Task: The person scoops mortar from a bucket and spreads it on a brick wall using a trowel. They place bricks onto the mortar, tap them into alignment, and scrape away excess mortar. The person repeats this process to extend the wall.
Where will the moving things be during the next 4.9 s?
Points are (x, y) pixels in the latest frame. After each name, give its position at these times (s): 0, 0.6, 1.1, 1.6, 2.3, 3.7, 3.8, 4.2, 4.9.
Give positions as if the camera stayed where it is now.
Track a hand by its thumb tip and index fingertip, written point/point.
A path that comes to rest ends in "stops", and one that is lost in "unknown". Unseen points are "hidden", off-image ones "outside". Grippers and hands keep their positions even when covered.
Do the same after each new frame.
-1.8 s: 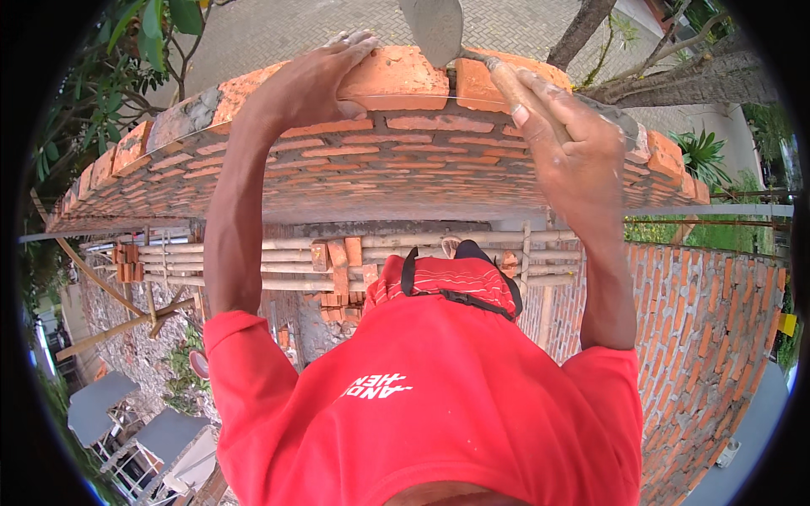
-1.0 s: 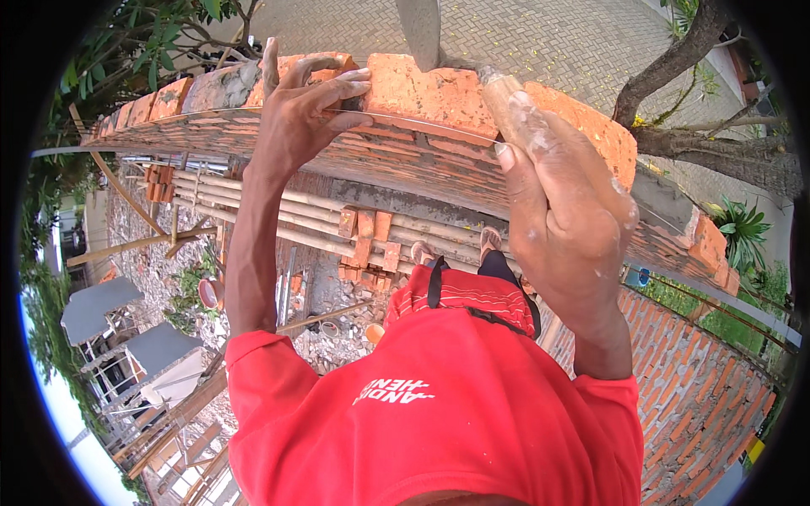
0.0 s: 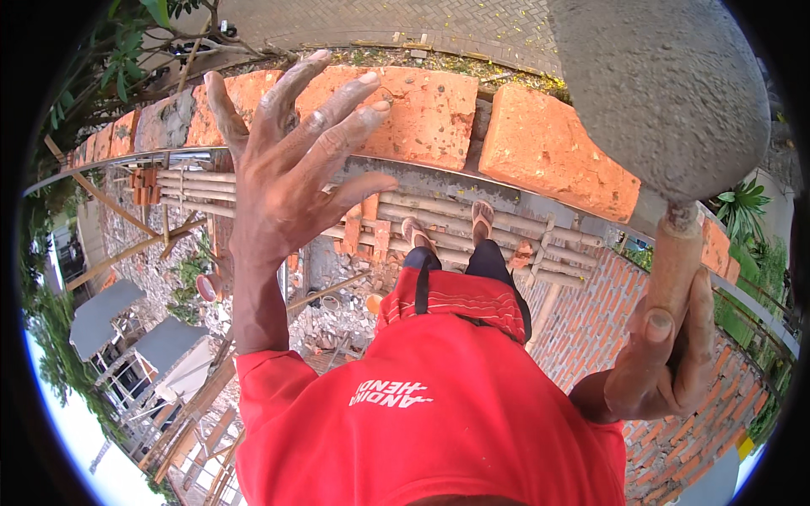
steel trowel with wooden handle: (671, 126) (452, 102) (356, 92) (683, 142) (593, 160) (735, 234) (778, 283) (489, 273) (366, 192)
left hand: (379, 187)/(376, 115) (348, 157)/(349, 100) (337, 151)/(312, 103) (475, 112)/(466, 65) (490, 128)/(477, 83) (503, 183)/(553, 140) (500, 179)/(528, 109) (457, 85)/(458, 25) (496, 154)/(490, 82)
right hand: (652, 305)/(691, 260) (549, 245)/(562, 194) (483, 220)/(472, 169) (666, 306)/(691, 282) (626, 298)/(649, 274) (707, 359)/(735, 334) (714, 359)/(739, 326) (560, 301)/(562, 278) (422, 212)/(415, 180)

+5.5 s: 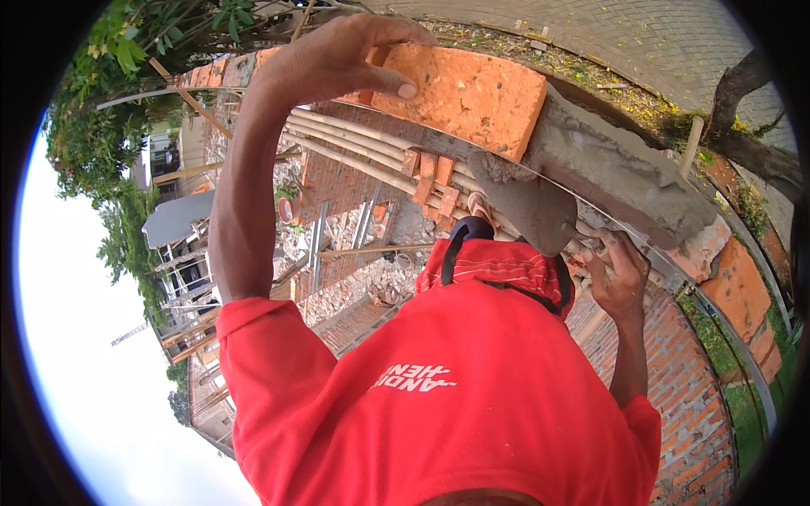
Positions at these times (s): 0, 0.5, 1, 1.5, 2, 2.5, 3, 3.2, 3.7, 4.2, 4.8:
steel trowel with wooden handle: (534, 213) (593, 267) (477, 57) outside (450, 24) (393, 43) (530, 76) (556, 73) outside (471, 48) (377, 114)
left hand: (409, 95)/(428, 44) (385, 74)/(365, 19) (390, 139)/(355, 108) (430, 160)/(380, 110) (483, 180)/(402, 91) (487, 183)/(415, 94) (477, 185)/(402, 88) (473, 179)/(402, 85) (457, 142)/(379, 74) outside outside/(441, 1)
right hand: (588, 251)/(598, 232) (630, 333)/(649, 319) (601, 167)/(597, 120) (687, 63)/(699, 47) (510, 43)/(523, 44) (457, 60)/(471, 56) (613, 107)/(623, 102) (638, 103)/(652, 104) (642, 66)/(645, 83) (527, 175)/(513, 164) (437, 177)/(382, 176)

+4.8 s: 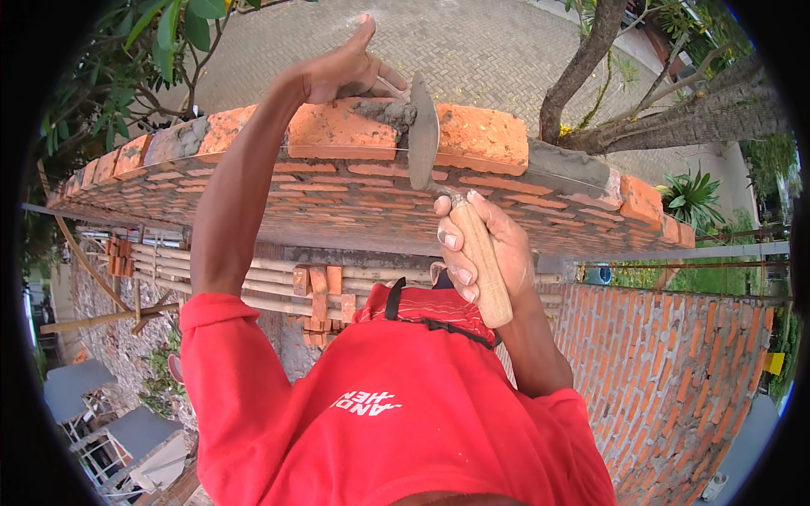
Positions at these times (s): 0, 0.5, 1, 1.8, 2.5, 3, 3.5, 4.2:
steel trowel with wooden handle: (424, 149) (410, 161) (398, 166) (464, 149) (500, 165) (498, 154) (480, 137) (494, 130)
left hand: (372, 21)/(399, 81) (372, 18)/(403, 83) (381, 22)/(415, 86) (390, 128)/(375, 86) (405, 154)/(380, 109) (407, 157)/(389, 115) (407, 154)/(377, 113) (402, 158)/(366, 112)
right hand: (481, 191)/(438, 200) (462, 193)/(414, 207) (462, 212)/(419, 233) (524, 194)/(487, 204) (567, 184)/(572, 173) (572, 164)/(591, 173) (561, 148)/(582, 157) (563, 138)/(591, 152)

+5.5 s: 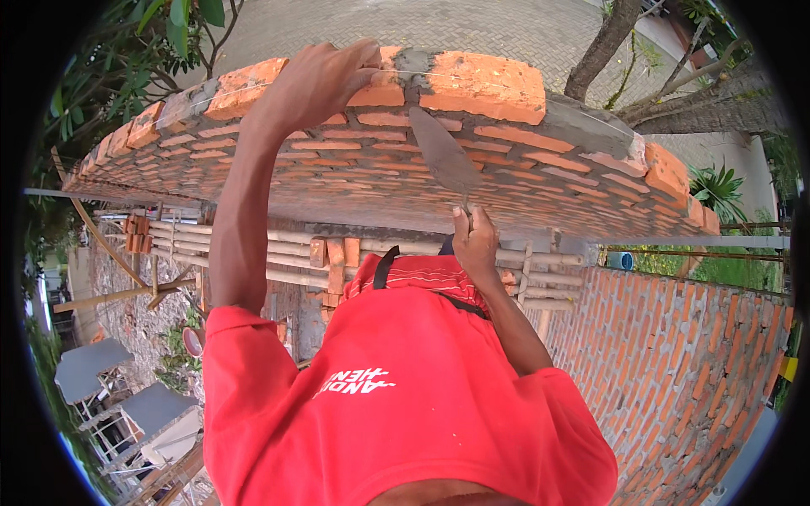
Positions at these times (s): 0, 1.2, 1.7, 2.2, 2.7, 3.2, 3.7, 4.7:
steel trowel with wooden handle: (448, 159) (570, 147) (500, 136) (464, 143) (459, 167) (467, 193) (515, 238) (528, 236)
left hand: (374, 70)/(359, 68) (379, 63)/(358, 53) (357, 64)/(337, 60) (355, 89)/(344, 82) (296, 253)/(286, 243) (414, 403)/(413, 403) (415, 387)/(415, 385) (375, 319)/(375, 318)
right hand: (459, 212)/(465, 211) (611, 189)/(620, 191) (514, 181)/(512, 179) (480, 177)/(478, 172) (467, 185)/(471, 179) (479, 208)/(484, 204) (526, 256)/(531, 252) (547, 270)/(550, 263)

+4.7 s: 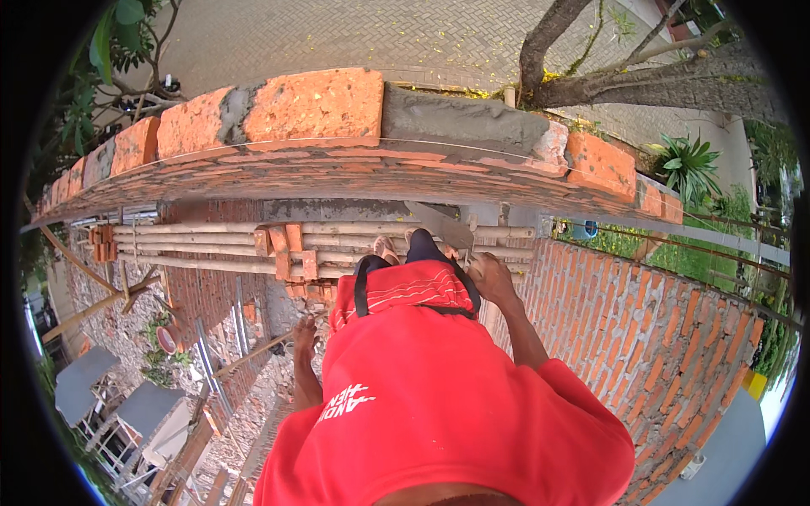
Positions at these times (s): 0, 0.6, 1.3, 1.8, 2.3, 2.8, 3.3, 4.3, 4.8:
steel trowel with wooden handle: (448, 230) (408, 236) (407, 243) (301, 224) (578, 12) (489, 37) (574, 47) (548, 125) (582, 97)
red clay brick: (310, 264) (310, 264) (334, 264) (295, 286) (496, 83) (469, 110) (475, 114) (485, 112) (475, 109)
left hand: (310, 315)/(311, 313) (333, 289)/(328, 298) (339, 266)/(347, 264) (346, 309)/(337, 267) (345, 261)/(303, 202) (293, 277)/(255, 255) (416, 153)/(443, 99) (425, 133)/(468, 95) (429, 107)/(423, 53)
right hand: (468, 267)/(474, 258) (430, 248)/(432, 250) (424, 269)/(425, 260) (348, 304)/(334, 248) (543, 157)/(558, 90) (521, 149)/(514, 80) (589, 140)/(586, 95) (598, 219)/(597, 184) (609, 243)/(620, 178)

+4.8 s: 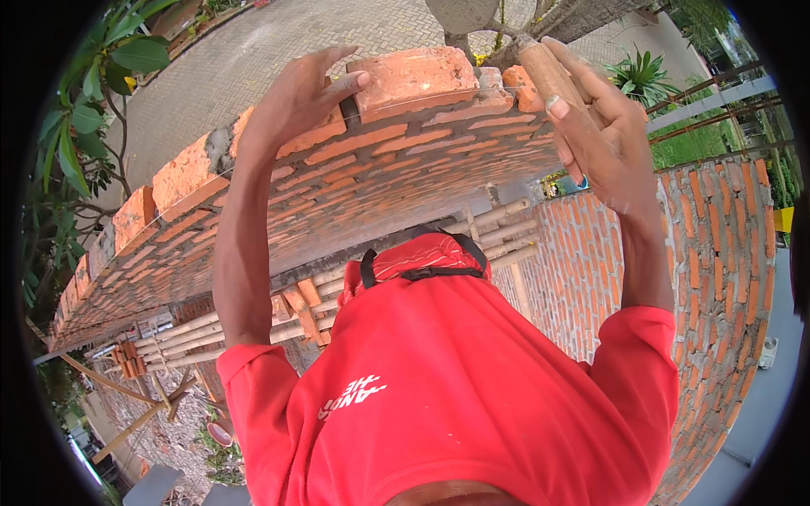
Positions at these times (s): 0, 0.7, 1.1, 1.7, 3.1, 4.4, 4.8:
steel trowel with wooden handle: (471, 15) (384, 63) (413, 30) (479, 13) (464, 72) (420, 20) (345, 96)
left hand: (375, 92)/(354, 57) (364, 92)/(346, 86) (366, 94)/(347, 84) (371, 104)/(358, 75) (363, 133)/(372, 96) (451, 119)/(385, 99) (468, 119)/(392, 104)
right hand: (552, 99)/(539, 62) (483, 117)/(469, 79) (492, 118)/(479, 81) (554, 104)/(547, 75) (555, 129)/(543, 100) (490, 33)/(479, 27) (392, 94)/(392, 99)

